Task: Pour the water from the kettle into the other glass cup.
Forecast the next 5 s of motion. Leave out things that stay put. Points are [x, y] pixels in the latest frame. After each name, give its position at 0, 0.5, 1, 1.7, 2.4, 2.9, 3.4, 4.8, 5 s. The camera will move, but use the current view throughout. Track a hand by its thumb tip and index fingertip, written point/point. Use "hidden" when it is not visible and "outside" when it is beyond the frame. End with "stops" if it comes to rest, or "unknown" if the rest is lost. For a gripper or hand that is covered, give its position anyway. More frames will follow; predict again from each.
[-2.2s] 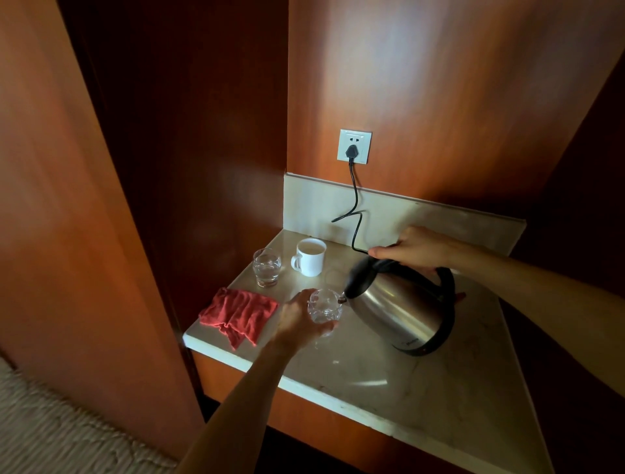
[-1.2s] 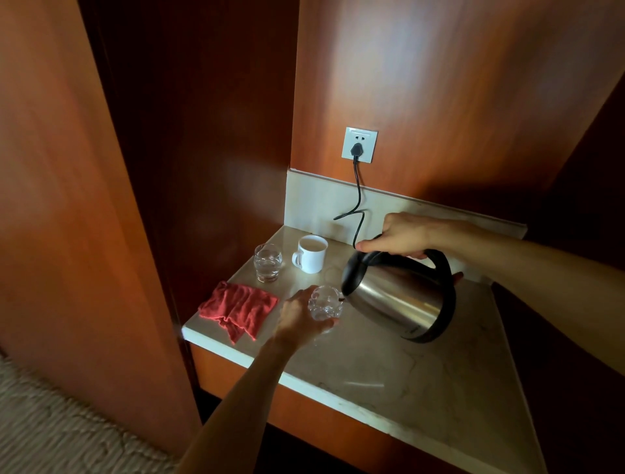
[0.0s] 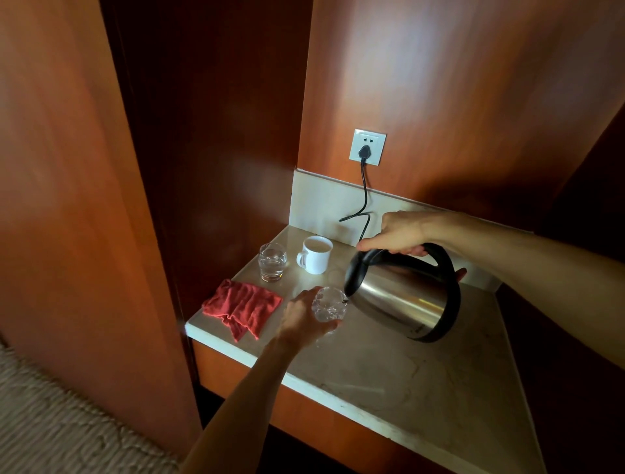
stainless steel electric kettle: [403, 292] [402, 291] [399, 287] [398, 284] [395, 281] [393, 279] [391, 277] [406, 299] [408, 299]
right hand: [359, 247]/[396, 248] [356, 242]/[381, 249] [356, 247]/[388, 246] [346, 245]/[375, 245] [341, 247]/[374, 242] [338, 247]/[369, 241] [334, 248]/[365, 242] [366, 245]/[404, 250] [368, 245]/[407, 252]

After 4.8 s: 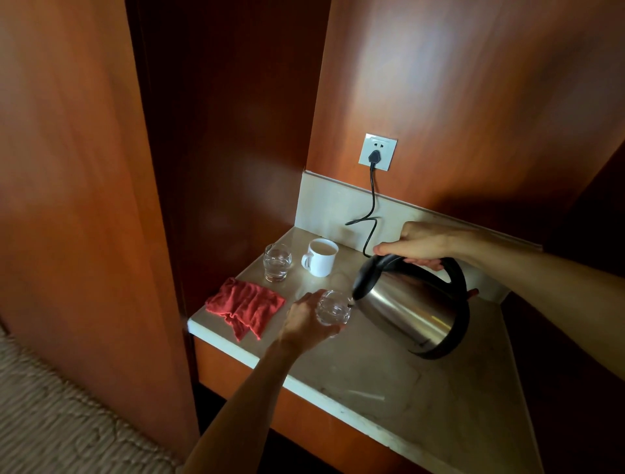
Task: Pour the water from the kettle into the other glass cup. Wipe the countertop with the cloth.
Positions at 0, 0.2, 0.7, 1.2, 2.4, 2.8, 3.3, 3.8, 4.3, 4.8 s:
stainless steel electric kettle: [412, 306] [414, 306] [412, 270] [410, 266] [406, 274] stops
clear glass cup: [333, 309] [334, 309] [334, 310] [333, 309] [336, 304] [350, 275] [359, 260] stops
red cloth: [245, 305] [245, 305] [245, 305] [245, 305] [245, 305] [245, 305] [245, 305] [245, 305] [245, 305] [264, 317]
left hand: [341, 328]/[332, 293] [341, 328]/[332, 293] [342, 327]/[334, 294] [345, 327]/[329, 287] [354, 317]/[326, 288] [365, 285]/[341, 264] [372, 271]/[351, 252] [366, 273]/[349, 253] [319, 300]/[316, 287] [288, 308]/[278, 300]
right hand: [373, 250]/[412, 257] [376, 250]/[415, 259] [447, 224]/[452, 254] [446, 240]/[440, 267] [439, 250]/[434, 278] [440, 249]/[433, 273] [439, 250]/[434, 279] [439, 250]/[431, 278] [441, 249]/[439, 271] [311, 286]/[309, 272]

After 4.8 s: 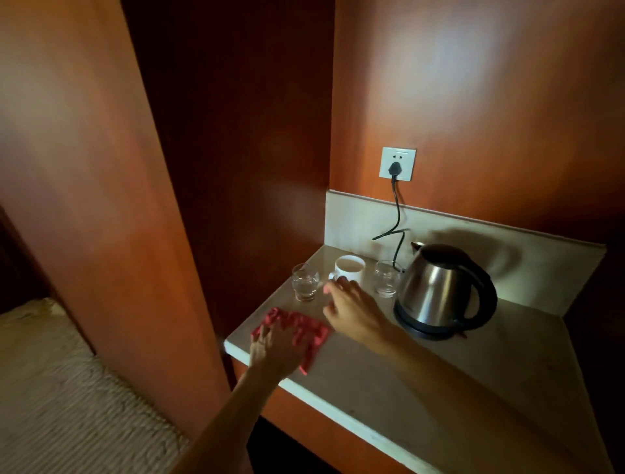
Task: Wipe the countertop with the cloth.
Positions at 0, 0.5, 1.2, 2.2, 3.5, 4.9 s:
red cloth: [291, 337] [289, 336] [305, 337] [355, 315] [347, 336] [339, 319]
left hand: [312, 328]/[303, 320] [293, 335]/[285, 324] [310, 343]/[309, 342] [351, 321]/[352, 314] [346, 341]/[344, 334] [337, 325]/[338, 319]
right hand: [332, 305]/[329, 291] [302, 353]/[304, 334] [315, 363]/[319, 338] [359, 319]/[370, 317] [354, 343]/[354, 336] [344, 328]/[345, 322]

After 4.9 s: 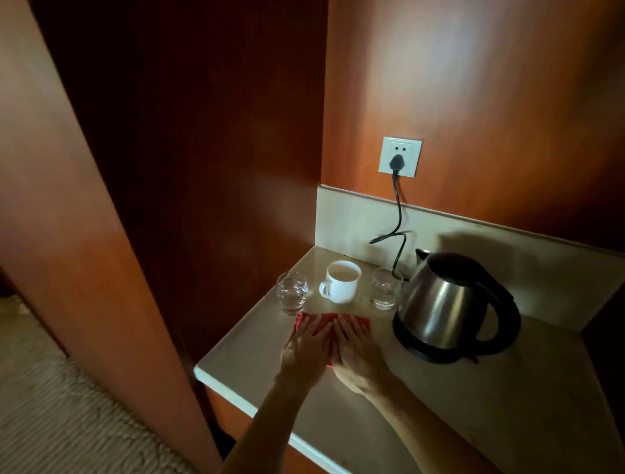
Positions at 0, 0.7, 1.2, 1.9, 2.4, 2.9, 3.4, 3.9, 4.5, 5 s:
red cloth: [331, 336] [382, 401] [390, 365] [312, 381] [359, 359] [312, 333] [311, 386] [371, 377] [296, 345] [351, 412]
left hand: [328, 345]/[330, 336] [381, 413]/[386, 397] [391, 370]/[395, 357] [315, 393]/[316, 382] [367, 370]/[365, 359] [309, 338]/[313, 329] [307, 396]/[312, 379] [372, 382]/[378, 367] [292, 351]/[294, 339] [355, 427]/[358, 405]
right hand: [336, 348]/[337, 339] [391, 426]/[391, 407] [397, 381]/[400, 364] [322, 390]/[322, 375] [371, 361]/[368, 352] [317, 337]/[317, 328] [317, 397]/[316, 382] [384, 376]/[382, 367] [300, 356]/[305, 346] [360, 429]/[359, 408]

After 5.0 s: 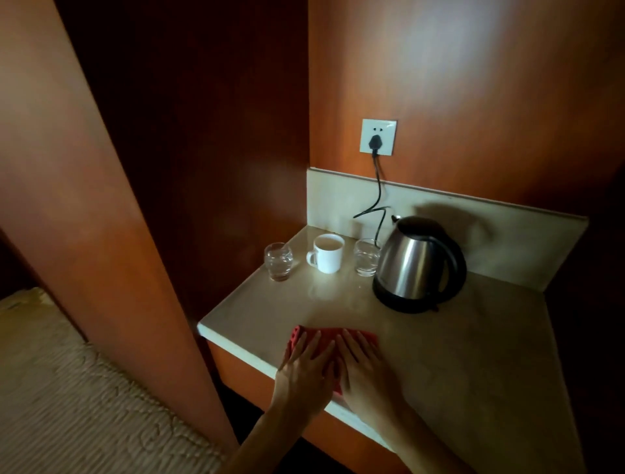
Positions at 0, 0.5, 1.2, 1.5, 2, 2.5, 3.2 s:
red cloth: [332, 355] [344, 303] [312, 331] [345, 354] [336, 304] [305, 328] [262, 314]
left hand: [333, 363]/[337, 349] [344, 306]/[349, 296] [309, 341]/[314, 324] [348, 367]/[354, 350] [334, 310]/[340, 296] [304, 337]/[308, 320] [250, 314]/[259, 302]
right hand: [339, 368]/[340, 354] [350, 303]/[352, 298] [320, 337]/[320, 326] [358, 360]/[356, 342] [343, 305]/[342, 297] [314, 332]/[312, 322] [260, 326]/[268, 314]

